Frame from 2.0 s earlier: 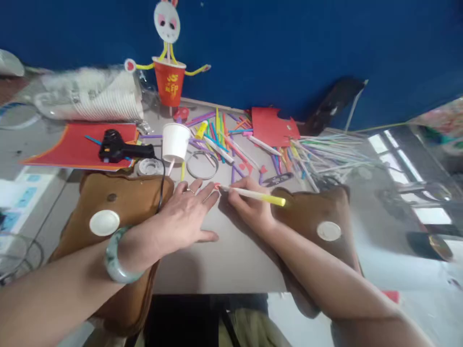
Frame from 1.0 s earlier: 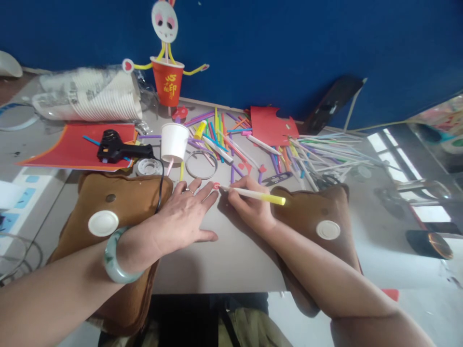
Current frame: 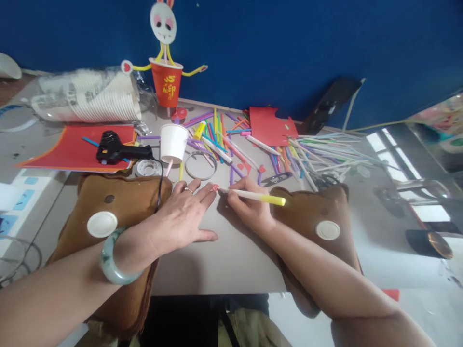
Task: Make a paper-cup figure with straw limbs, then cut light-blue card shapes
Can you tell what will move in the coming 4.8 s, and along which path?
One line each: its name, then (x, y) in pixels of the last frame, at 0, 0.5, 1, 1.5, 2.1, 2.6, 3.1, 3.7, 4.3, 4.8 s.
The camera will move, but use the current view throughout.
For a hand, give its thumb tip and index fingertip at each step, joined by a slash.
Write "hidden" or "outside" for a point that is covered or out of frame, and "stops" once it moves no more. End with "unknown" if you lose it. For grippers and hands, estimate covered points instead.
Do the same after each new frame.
white marker with yellow end: (252, 196) (252, 196) (252, 197) (252, 196) (284, 180) (256, 167) (253, 167) (254, 205) (250, 210) (255, 205)
small red paper circle: (245, 173) (245, 173) (245, 173) (245, 173) (245, 173) hidden hidden (224, 198) (223, 202) (222, 198)
left hand: (215, 231)/(217, 195) (215, 231)/(216, 197) (215, 231)/(217, 196) (216, 231)/(216, 195) (214, 231)/(217, 195) (216, 227)/(216, 192) (217, 221)/(212, 196) (227, 199)/(218, 207) (226, 199)/(216, 206) (224, 195)/(217, 199)
right hand: (231, 191)/(233, 195) (231, 191)/(232, 195) (230, 192)/(231, 196) (231, 191)/(231, 194) (270, 161)/(263, 152) (244, 170)/(245, 163) (246, 169)/(246, 163) (229, 200)/(235, 200) (228, 205)/(230, 207) (225, 201)/(235, 196)

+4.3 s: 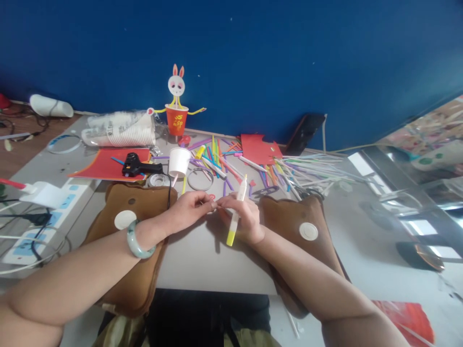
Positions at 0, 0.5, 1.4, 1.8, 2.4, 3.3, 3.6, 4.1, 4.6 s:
white marker with yellow end: (237, 211) (241, 207) (227, 206) (230, 203) (230, 202) (231, 201) (228, 208) (228, 213) (253, 207)
left hand: (219, 203)/(212, 210) (217, 199)/(212, 204) (202, 202)/(206, 201) (202, 207)/(204, 210) (207, 218)/(212, 211) (209, 223)/(212, 209) (209, 223)/(211, 209) (211, 229)/(216, 207) (212, 231)/(216, 207)
right hand: (221, 208)/(221, 208) (218, 204)/(225, 200) (215, 211)/(219, 204) (219, 208)/(223, 202) (219, 206)/(223, 201) (219, 206)/(222, 198) (218, 208)/(218, 206) (223, 213)/(220, 211) (235, 194)/(225, 186)

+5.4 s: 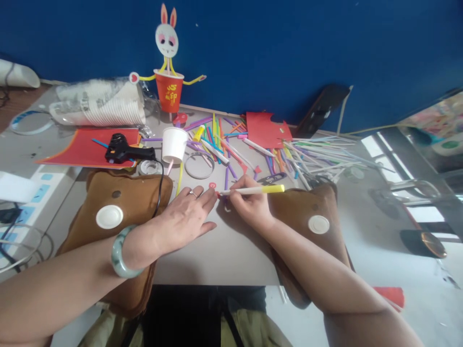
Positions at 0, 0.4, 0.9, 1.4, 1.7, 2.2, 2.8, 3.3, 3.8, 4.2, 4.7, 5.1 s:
white marker with yellow end: (252, 191) (264, 190) (239, 193) (243, 196) (258, 191) (251, 192) stops
left hand: (212, 222)/(218, 197) (213, 227)/(220, 197) (214, 230)/(220, 199) (214, 229)/(219, 198) (216, 232)/(220, 198) (218, 234)/(220, 199) stops
right hand: (233, 192)/(235, 193) (238, 181)/(236, 182) (232, 188)/(227, 188) (230, 187)/(223, 180) (238, 186)/(237, 187) (233, 192)/(235, 195) stops

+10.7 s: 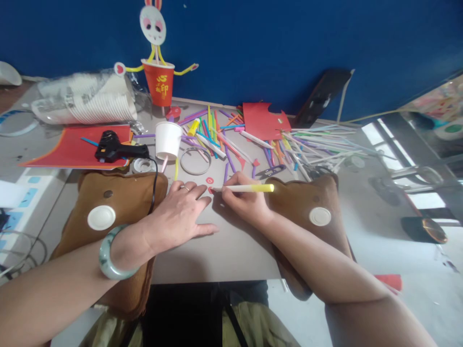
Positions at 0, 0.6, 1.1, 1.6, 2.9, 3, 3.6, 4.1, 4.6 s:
left hand: (215, 225)/(209, 203) (196, 197)/(208, 191) (192, 197)/(206, 191) (192, 198)/(206, 189) (192, 199)/(206, 190) (192, 199)/(206, 190) (193, 199)/(204, 193) stops

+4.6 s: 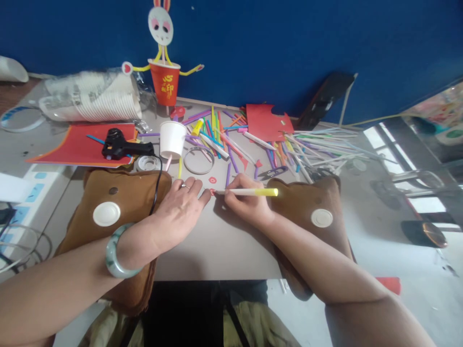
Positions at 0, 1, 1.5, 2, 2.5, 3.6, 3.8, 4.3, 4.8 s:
left hand: (199, 200)/(206, 195) (199, 199)/(207, 194) (199, 200)/(207, 195) (206, 198)/(210, 190) (209, 195)/(209, 193) (207, 199)/(203, 203) stops

